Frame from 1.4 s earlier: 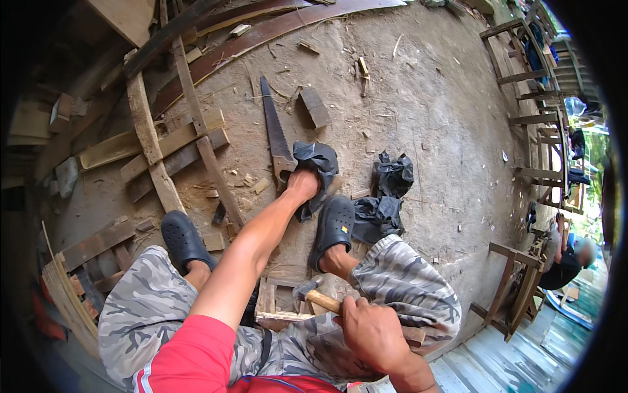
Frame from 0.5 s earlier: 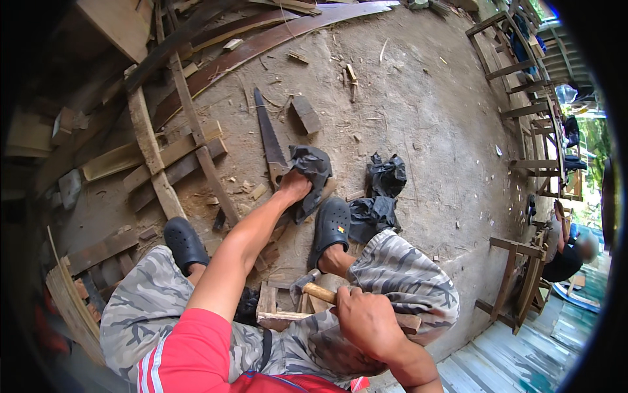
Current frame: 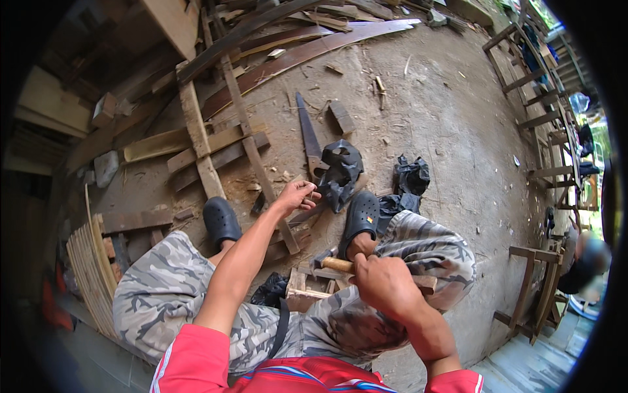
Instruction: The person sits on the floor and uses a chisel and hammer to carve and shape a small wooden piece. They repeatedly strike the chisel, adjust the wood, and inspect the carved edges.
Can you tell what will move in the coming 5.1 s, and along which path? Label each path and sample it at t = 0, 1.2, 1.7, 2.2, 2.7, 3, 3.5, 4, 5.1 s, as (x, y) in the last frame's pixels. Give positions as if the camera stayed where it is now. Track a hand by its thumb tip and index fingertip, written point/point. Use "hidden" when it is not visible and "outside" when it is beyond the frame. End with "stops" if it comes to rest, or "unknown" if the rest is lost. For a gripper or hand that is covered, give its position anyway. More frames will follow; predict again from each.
claw hammer with wooden handle: (345, 266) (337, 260) (328, 246) (313, 247) (313, 251) (312, 251) (319, 250) stops
small metal nail: (313, 192) (291, 241) (292, 241) (294, 242) (295, 244) (294, 243) (297, 241) (296, 243) hidden
left hand: (311, 185)/(314, 189) (292, 242)/(290, 239) (293, 242)/(291, 239) (294, 242)/(293, 239) (294, 244)/(294, 240) (293, 244)/(294, 239) (295, 243)/(294, 239) (294, 245)/(294, 240) (286, 223)/(276, 198)
right hand: (353, 278)/(366, 269) (339, 267)/(351, 262) (326, 250)/(336, 254) (309, 252)/(320, 254) (309, 257)/(320, 256) (310, 258)/(321, 256) (317, 254)/(323, 254) (319, 256)/(324, 256) (322, 254)/(325, 253)

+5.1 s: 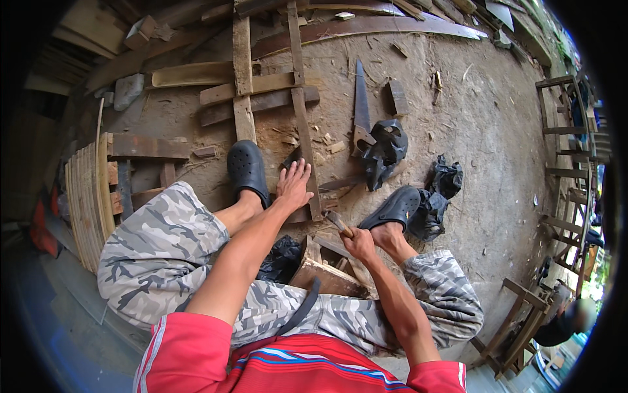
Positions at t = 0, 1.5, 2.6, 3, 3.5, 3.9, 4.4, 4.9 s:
claw hammer with wooden handle: (344, 230) (339, 233) (332, 240) (351, 230) (351, 222) (357, 227) (353, 230) (357, 227)
right hand: (343, 236)/(346, 236) (340, 237)/(343, 237) (330, 244)/(333, 242) (347, 233)/(352, 235) (344, 228)/(350, 239) (348, 225)/(351, 238) (343, 230)/(348, 242) (349, 231)/(353, 241)

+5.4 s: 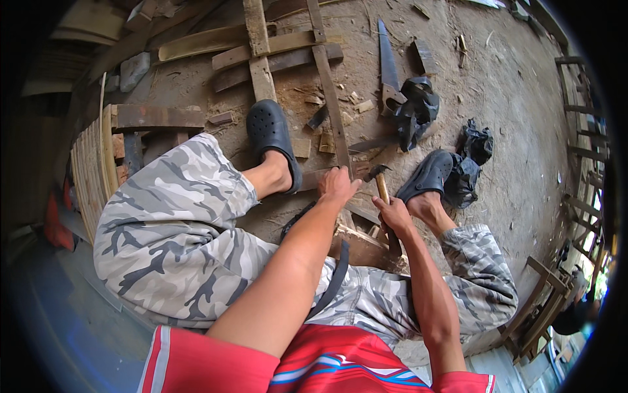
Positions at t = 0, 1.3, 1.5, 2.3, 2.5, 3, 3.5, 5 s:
claw hammer with wooden handle: (384, 195) (373, 203) (371, 211) (364, 205) (363, 198) (372, 205) (361, 202) (365, 190)
left hand: (356, 180)/(345, 177) (339, 165)/(334, 129) stops
right hand: (374, 198)/(380, 210) (374, 208)/(381, 207) (370, 209)/(377, 209) (364, 206)/(370, 206) (366, 204)/(369, 204) (367, 206)/(368, 205) (367, 209)/(372, 208) (368, 198)/(371, 201)

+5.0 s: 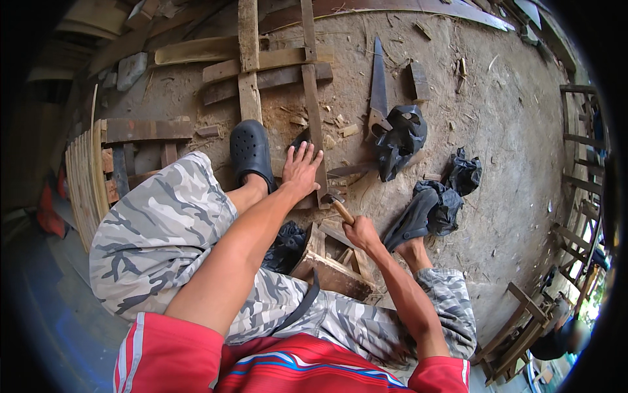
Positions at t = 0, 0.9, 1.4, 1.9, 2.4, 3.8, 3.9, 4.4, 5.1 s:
claw hammer with wooden handle: (344, 213) (350, 222) (346, 198) (349, 203) (353, 214) (353, 205) (352, 210) (355, 217) (347, 217)

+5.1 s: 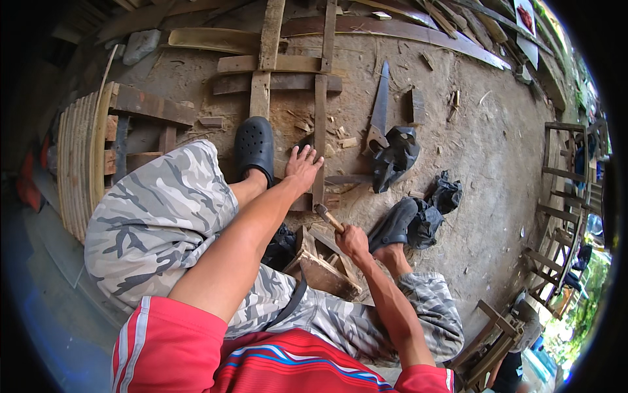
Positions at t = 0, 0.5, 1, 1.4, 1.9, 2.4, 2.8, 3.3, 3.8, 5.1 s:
claw hammer with wooden handle: (335, 223) (341, 221) (338, 227) (334, 229) (335, 228) (334, 220) (334, 219) (334, 226) (340, 243) (336, 226)

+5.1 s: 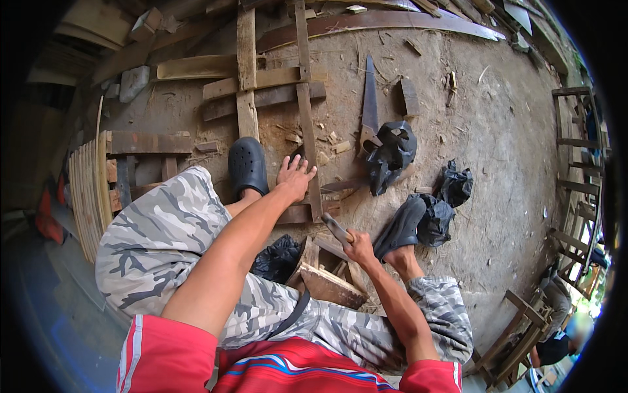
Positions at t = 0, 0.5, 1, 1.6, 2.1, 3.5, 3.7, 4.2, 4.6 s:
claw hammer with wooden handle: (342, 233) (335, 229) (343, 232) (339, 230) (335, 229) (399, 240) (419, 267) (362, 268) (355, 258)
right hand: (344, 239)/(346, 239) (341, 238)/(344, 238) (341, 237)/(343, 237) (342, 238)/(343, 237) (339, 236)/(342, 237) (404, 253)/(410, 255) (428, 279)/(437, 284) (385, 276)/(385, 274) (378, 263)/(377, 260)

